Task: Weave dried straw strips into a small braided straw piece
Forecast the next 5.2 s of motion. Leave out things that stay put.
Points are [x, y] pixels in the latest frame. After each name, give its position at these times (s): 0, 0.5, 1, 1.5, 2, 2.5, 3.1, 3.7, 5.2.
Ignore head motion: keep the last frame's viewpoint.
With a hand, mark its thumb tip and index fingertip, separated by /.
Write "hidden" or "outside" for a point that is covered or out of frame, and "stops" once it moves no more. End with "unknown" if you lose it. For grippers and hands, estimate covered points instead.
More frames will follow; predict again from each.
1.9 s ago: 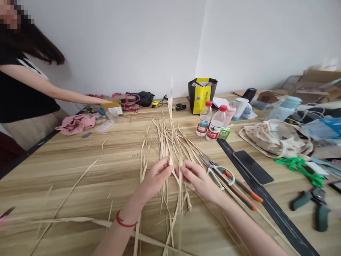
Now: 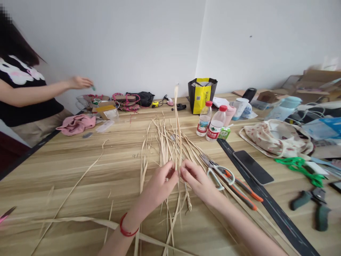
wide dried straw strip: [178, 156] [180, 159] [179, 156] [179, 151] [179, 151] [181, 154] [178, 130] [177, 165] [177, 172]
left hand: [178, 172]/[174, 179] [177, 168]/[174, 178] [177, 173]/[173, 181] [175, 170]/[172, 179] [175, 170]/[173, 179] [179, 173]/[173, 182] [165, 166]/[158, 175] [163, 159]/[162, 151] [175, 180]/[179, 175]
right hand: [180, 168]/[184, 178] [180, 169]/[183, 177] [179, 172]/[183, 179] [180, 170]/[185, 179] [178, 175]/[184, 182] [181, 170]/[185, 177] [195, 156]/[198, 163] [186, 179]/[186, 185] [180, 170]/[180, 167]

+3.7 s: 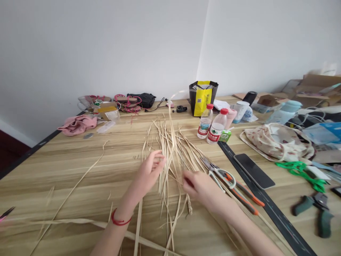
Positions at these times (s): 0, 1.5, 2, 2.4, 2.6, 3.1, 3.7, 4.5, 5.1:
wide dried straw strip: [178, 167] [179, 174] [178, 177] [179, 174] [179, 175] [179, 181] [178, 192] [180, 189] [178, 193]
left hand: [164, 161]/[163, 153] [176, 182]/[180, 178] [175, 176]/[179, 176] [181, 174]/[180, 179] [181, 174]/[180, 179] [179, 175]/[175, 184] [176, 171]/[175, 178] [175, 177]/[175, 184] [173, 175]/[173, 182]
right hand: [187, 182]/[187, 188] [182, 172]/[181, 169] [180, 185]/[182, 190] [183, 175]/[185, 184] [182, 178]/[187, 186] [180, 178]/[188, 189] [182, 191]/[189, 197] [181, 179]/[187, 188] [182, 174]/[183, 176]

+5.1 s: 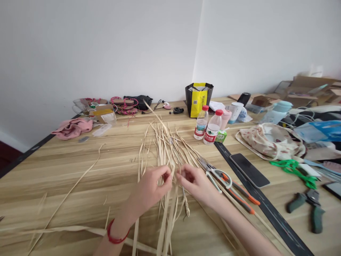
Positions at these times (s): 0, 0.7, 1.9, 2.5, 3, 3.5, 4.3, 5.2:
wide dried straw strip: [175, 196] [180, 197] [183, 197] [186, 200] [187, 198] [183, 181] [178, 196] [201, 220]
narrow dried straw strip: hidden hidden hidden hidden hidden [182, 183] [179, 182] [185, 220]
left hand: [169, 178]/[169, 185] [173, 167]/[171, 176] [177, 179]/[177, 190] [177, 172]/[178, 178] [175, 171]/[172, 182] [172, 169]/[170, 180] [170, 165]/[169, 172] [176, 183]/[175, 190]
right hand: [178, 176]/[180, 178] [179, 174]/[176, 174] [183, 174]/[177, 167] [182, 175]/[178, 177] [189, 165]/[189, 167] [198, 151]/[200, 155] [179, 171]/[178, 167] [209, 166]/[203, 168]

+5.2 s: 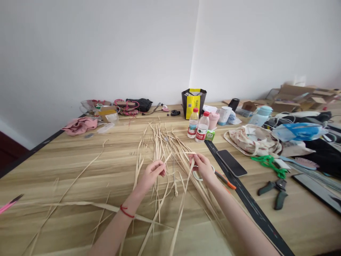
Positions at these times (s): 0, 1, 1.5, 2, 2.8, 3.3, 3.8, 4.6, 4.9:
wide dried straw strip: [184, 196] [193, 199] [192, 166] [203, 167] [183, 151] [184, 157] [189, 154] [174, 128] [178, 146]
narrow dried straw strip: [168, 185] [165, 209] [120, 169] [121, 187] stops
left hand: [166, 166]/[164, 172] [130, 171]/[127, 178] [97, 158]/[97, 160] unknown
right hand: [193, 154]/[189, 157] [207, 156]/[208, 160] [208, 153]/[205, 154] [231, 147]/[227, 147] [183, 153]/[177, 155] [185, 152]/[187, 158] [188, 153]/[188, 158] [171, 154]/[172, 145] [179, 152]/[177, 150]

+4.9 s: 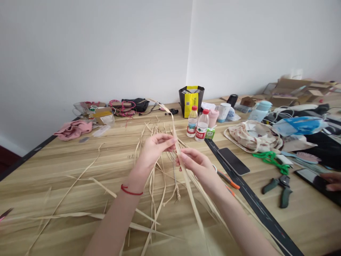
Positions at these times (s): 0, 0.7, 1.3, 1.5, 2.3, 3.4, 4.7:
wide dried straw strip: [178, 149] [185, 164] [183, 165] [184, 164] [187, 169] [186, 172] [169, 171]
left hand: [179, 139]/[175, 139] [185, 160]/[185, 161] [185, 161]/[186, 161] [185, 161]/[186, 161] [185, 159]/[186, 159] [180, 156]/[177, 158] [167, 152]/[165, 155]
right hand: [180, 156]/[177, 154] [185, 161]/[185, 164] [184, 160]/[187, 162] [184, 160]/[187, 162] [189, 160]/[187, 160] [184, 160]/[185, 164] [172, 177]/[179, 187]

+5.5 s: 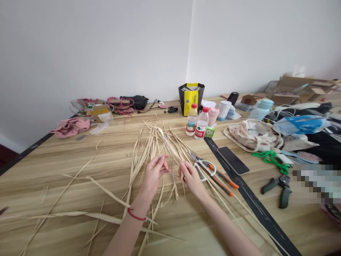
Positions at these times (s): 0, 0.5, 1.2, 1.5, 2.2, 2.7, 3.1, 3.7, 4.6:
wide dried straw strip: [176, 158] [175, 160] [163, 163] [163, 163] [171, 156] [174, 161] [170, 156] [159, 165] [151, 165]
left hand: [168, 157]/[169, 157] [177, 170]/[175, 165] [169, 173]/[168, 169] [168, 174]/[166, 170] [175, 179]/[175, 173] [178, 180]/[176, 176] [174, 176]/[173, 178] [167, 173]/[165, 175] [161, 171]/[160, 175]
right hand: [180, 164]/[181, 174] [176, 168]/[177, 176] [171, 174]/[174, 184] [171, 175]/[173, 189] [177, 166]/[170, 172] [176, 166]/[167, 168] [176, 169]/[172, 175] [170, 177]/[169, 178] [171, 177]/[171, 179]

